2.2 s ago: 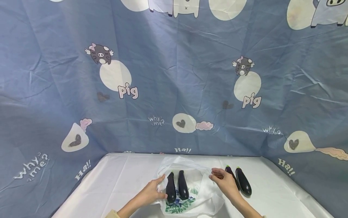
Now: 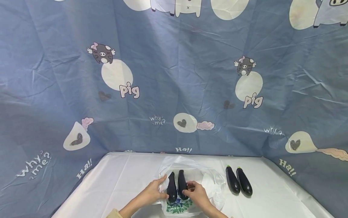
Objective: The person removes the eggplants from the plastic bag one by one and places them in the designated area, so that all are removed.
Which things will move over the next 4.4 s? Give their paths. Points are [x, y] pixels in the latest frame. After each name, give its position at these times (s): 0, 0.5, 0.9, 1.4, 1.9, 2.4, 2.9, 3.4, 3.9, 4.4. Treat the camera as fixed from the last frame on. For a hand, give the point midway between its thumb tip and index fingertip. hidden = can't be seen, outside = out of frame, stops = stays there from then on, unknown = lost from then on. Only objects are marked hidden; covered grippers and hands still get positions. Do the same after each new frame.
dark purple eggplant: [183, 185] [182, 185] [182, 185] [182, 186] [183, 186] [185, 188] [187, 192] [191, 194] [194, 196] [199, 195]
right hand: [181, 188] [181, 189] [181, 189] [182, 189] [183, 189] [185, 192] [188, 195] [194, 199] [196, 201] [202, 200]

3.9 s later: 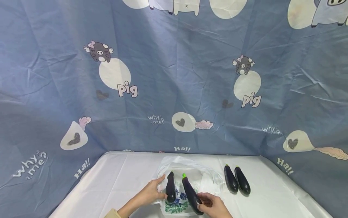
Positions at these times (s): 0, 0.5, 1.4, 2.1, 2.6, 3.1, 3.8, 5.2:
dark purple eggplant: [192, 196] [197, 195] [218, 178] [236, 173] [246, 173] [251, 177] [252, 180] [253, 182]
right hand: [194, 200] [200, 199] [220, 183] [236, 176] [245, 175] [251, 179] [253, 182] [255, 184]

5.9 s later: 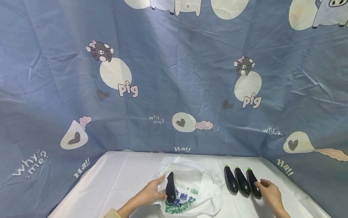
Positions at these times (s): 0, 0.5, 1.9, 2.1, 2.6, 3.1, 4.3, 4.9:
right hand: [255, 181] [241, 174] [187, 180] [181, 182] [173, 185] [168, 190] [169, 190] [175, 190]

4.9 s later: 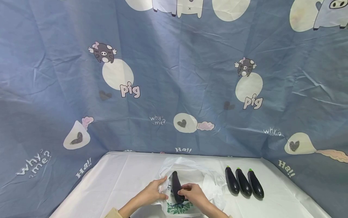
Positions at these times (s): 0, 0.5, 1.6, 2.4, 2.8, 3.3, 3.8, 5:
dark purple eggplant: [177, 188] [180, 189] [186, 196] [202, 187] [211, 183] [229, 178] [242, 175] [267, 179]
right hand: [176, 190] [180, 193] [187, 200] [203, 191] [211, 187] [229, 181] [241, 177] [264, 184]

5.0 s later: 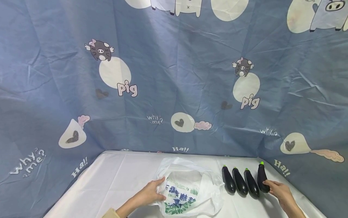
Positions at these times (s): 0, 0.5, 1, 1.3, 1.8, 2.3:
dark purple eggplant: [263, 178] [263, 181] [264, 184] stops
right hand: [261, 183] [262, 186] [261, 190] stops

